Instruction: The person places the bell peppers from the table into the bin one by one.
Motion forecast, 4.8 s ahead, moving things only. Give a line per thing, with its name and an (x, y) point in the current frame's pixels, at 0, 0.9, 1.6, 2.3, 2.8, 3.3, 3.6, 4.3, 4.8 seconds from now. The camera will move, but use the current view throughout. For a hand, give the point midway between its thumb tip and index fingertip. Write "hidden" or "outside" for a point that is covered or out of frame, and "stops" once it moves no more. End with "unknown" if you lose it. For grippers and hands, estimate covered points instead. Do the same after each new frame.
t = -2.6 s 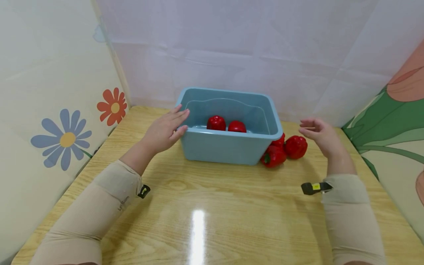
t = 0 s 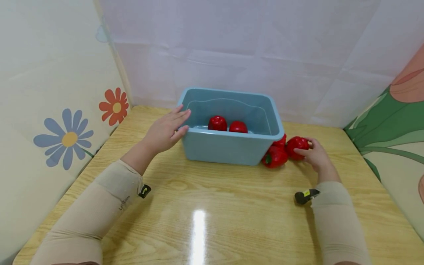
red bell pepper: (297, 148) (301, 145) (303, 137) (306, 124) (301, 118) (288, 115) (279, 115) (276, 117) (275, 118)
right hand: (292, 143) (297, 139) (299, 131) (303, 117) (299, 111) (286, 109) (277, 110) (273, 111) (272, 112)

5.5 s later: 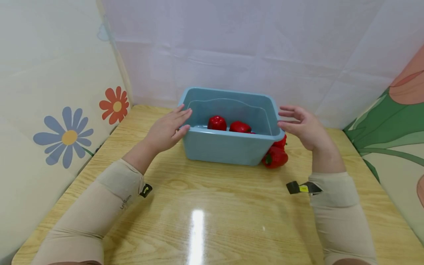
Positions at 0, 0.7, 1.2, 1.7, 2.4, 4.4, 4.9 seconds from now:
right hand: (271, 115) (271, 116) (277, 119) (282, 123) (281, 134) (268, 153) (268, 156)

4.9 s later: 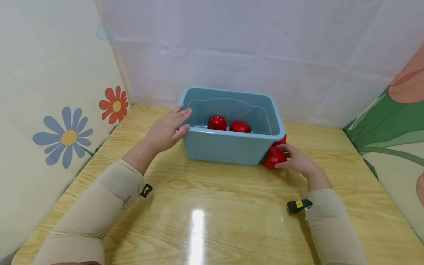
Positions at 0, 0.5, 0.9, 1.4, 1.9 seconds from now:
red bell pepper: (274, 158) (274, 158) (276, 159) (283, 154) hidden

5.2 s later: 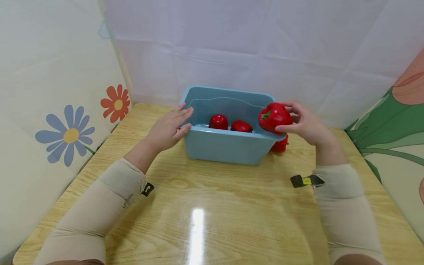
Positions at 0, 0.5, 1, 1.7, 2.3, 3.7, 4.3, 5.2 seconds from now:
red bell pepper: (276, 119) (268, 122) (255, 132) stops
right hand: (269, 116) (269, 115) (269, 118) (274, 115) (284, 119) (279, 133) (276, 135) (272, 139)

